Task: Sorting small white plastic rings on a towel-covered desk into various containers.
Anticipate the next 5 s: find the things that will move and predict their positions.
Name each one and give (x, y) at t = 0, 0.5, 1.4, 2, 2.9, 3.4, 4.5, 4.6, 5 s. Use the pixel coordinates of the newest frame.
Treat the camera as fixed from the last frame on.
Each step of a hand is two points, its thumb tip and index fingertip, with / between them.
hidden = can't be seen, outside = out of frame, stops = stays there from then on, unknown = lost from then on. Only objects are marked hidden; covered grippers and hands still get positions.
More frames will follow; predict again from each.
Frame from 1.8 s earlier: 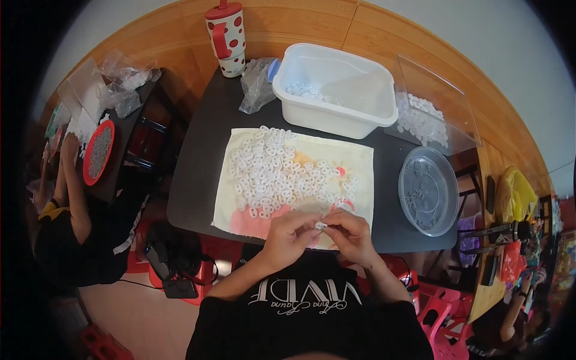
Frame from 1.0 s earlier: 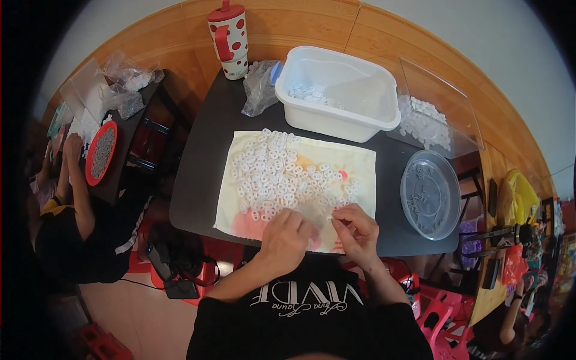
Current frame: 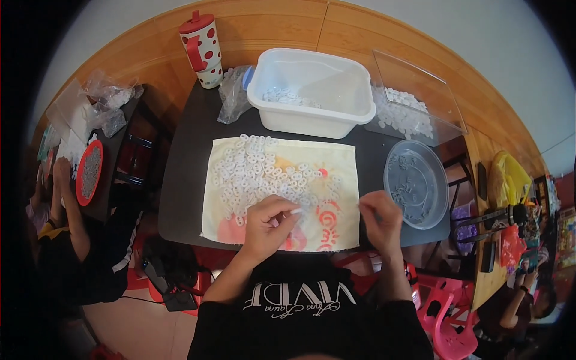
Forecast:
small white plastic ring: (296, 211) (275, 203) (279, 207) (276, 202) (273, 210) hidden hidden hidden hidden
left hand: (295, 218)/(299, 207) (273, 207)/(278, 196) (279, 210)/(283, 202) (274, 206)/(278, 197) (274, 215)/(274, 202) (277, 216)/(286, 206) (288, 218)/(295, 210) stops
right hand: (367, 204)/(366, 200) (339, 221)/(338, 218) (415, 196)/(415, 186) (419, 195)/(421, 191) (332, 221)/(335, 217) (323, 222)/(318, 213) (316, 227)/(314, 224) (323, 222)/(316, 217) (301, 218)/(302, 214)

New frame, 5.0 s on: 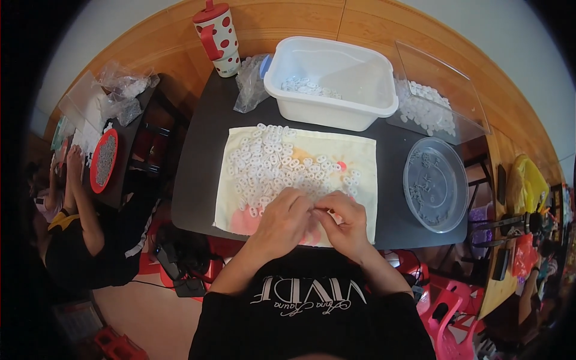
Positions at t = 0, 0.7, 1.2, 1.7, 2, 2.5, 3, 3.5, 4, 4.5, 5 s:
small white plastic ring: hidden hidden hidden hidden hidden (313, 217) (310, 216) (281, 211) (286, 213) (312, 221) (316, 221)
left hand: (306, 212)/(309, 207) (294, 223)/(304, 215) (300, 219)/(308, 209) (298, 222)/(307, 214) (298, 225)/(307, 215) (303, 220)/(308, 216) (303, 220)/(307, 214) (275, 217)/(276, 212) (282, 217)/(278, 214) (308, 225)/(309, 199) (312, 224)/(313, 205)
right hand: (316, 213)/(317, 208) (320, 219)/(317, 213) (322, 215)/(319, 206) (324, 216)/(318, 208) (323, 217)/(315, 213) (324, 216)/(317, 212) (315, 220)/(313, 207) (298, 222)/(294, 213) (300, 228)/(292, 210) (322, 207)/(315, 197) (321, 210)/(317, 205)

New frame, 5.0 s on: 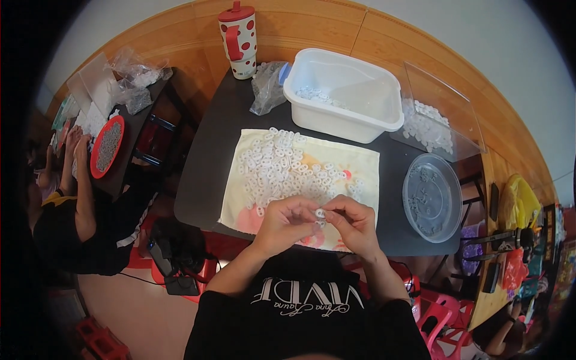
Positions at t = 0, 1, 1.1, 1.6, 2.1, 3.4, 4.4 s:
left hand: (316, 226)/(318, 208) (308, 229)/(312, 221) (306, 230)/(311, 224) (303, 235)/(308, 230) (308, 229)/(312, 219) (283, 248)/(265, 229) (257, 232)/(254, 223)
right hand: (326, 214)/(322, 208) (323, 233)/(317, 225) (323, 233)/(316, 227) (322, 238)/(316, 232) (331, 231)/(322, 220) (327, 258)/(323, 257) (363, 233)/(363, 231)

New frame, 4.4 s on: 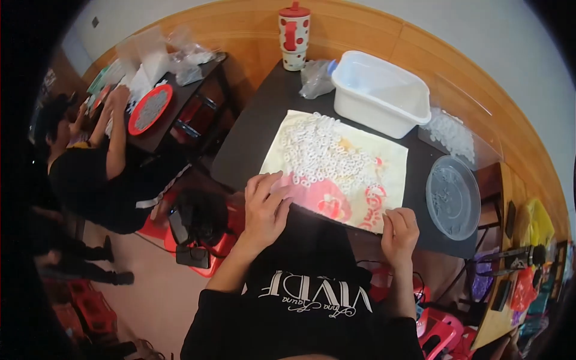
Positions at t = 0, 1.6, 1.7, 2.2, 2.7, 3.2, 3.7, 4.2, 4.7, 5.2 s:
left hand: (289, 200)/(288, 189) (355, 204)/(358, 201) (354, 203)/(358, 200) (350, 197)/(358, 191) (353, 197)/(361, 190) (335, 183)/(342, 177) (334, 182)/(337, 177) (328, 183)/(332, 177) unknown
right hand: (388, 217)/(388, 213) (453, 207)/(453, 201) (451, 209)/(451, 203) (441, 206)/(440, 196) (434, 206)/(434, 199) (429, 203)/(429, 198) (437, 199)/(439, 197) (435, 199)/(438, 196) (445, 200)/(444, 194) (453, 197)/(453, 193)

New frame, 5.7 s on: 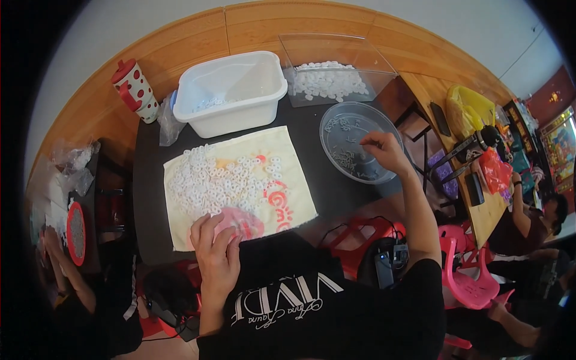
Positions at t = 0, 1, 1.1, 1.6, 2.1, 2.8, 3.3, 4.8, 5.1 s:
left hand: (234, 238)/(232, 230) (234, 242)/(231, 234) (237, 236)/(234, 228) (245, 228)/(244, 219) (245, 223)/(244, 214) (288, 204)/(289, 193) (285, 200)/(283, 194) (256, 202)/(256, 195) (254, 202)/(254, 195)
right hand: (365, 147)/(362, 144) (361, 142)/(354, 137) (372, 140)/(366, 135) (357, 142)/(349, 138) (342, 149)/(340, 146) (348, 143)/(343, 139) (355, 139)/(355, 138) (266, 196)/(263, 193) (265, 195)/(263, 193)

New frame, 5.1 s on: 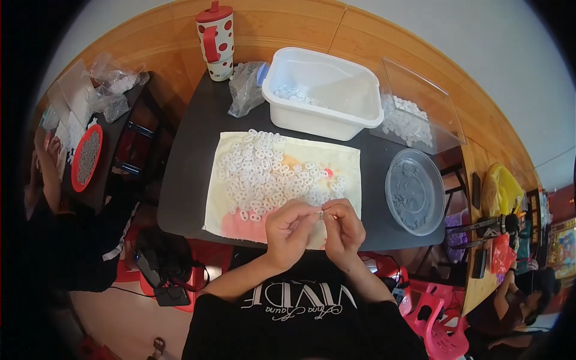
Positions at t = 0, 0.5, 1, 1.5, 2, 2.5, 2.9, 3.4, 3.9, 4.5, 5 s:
small white plastic ring: (320, 214) (311, 207) (300, 214) (297, 215) (300, 214) (305, 216) (313, 222) (315, 227) (314, 225) (310, 226) hidden
small white plastic ring: hidden hidden hidden hidden hidden hidden (326, 209) (319, 214) (315, 219) (311, 224) hidden
left hand: (313, 216)/(317, 210) (309, 214)/(311, 203) (294, 218)/(296, 212) (294, 220)/(297, 213) (300, 222)/(303, 205) (303, 222)/(308, 208) (307, 226)/(312, 211) (310, 232)/(315, 211) (310, 231)/(314, 211) (305, 230)/(310, 216) (303, 231)/(307, 220)
right hand: (326, 213)/(326, 212) (347, 209)/(343, 203) (362, 226)/(358, 218) (423, 196)/(423, 192) (344, 203)/(341, 198) (343, 206)/(339, 202) (330, 212)/(325, 206) (325, 214)/(320, 208) (322, 220)/(317, 214) (317, 228)/(312, 222) (316, 233)/(309, 227)

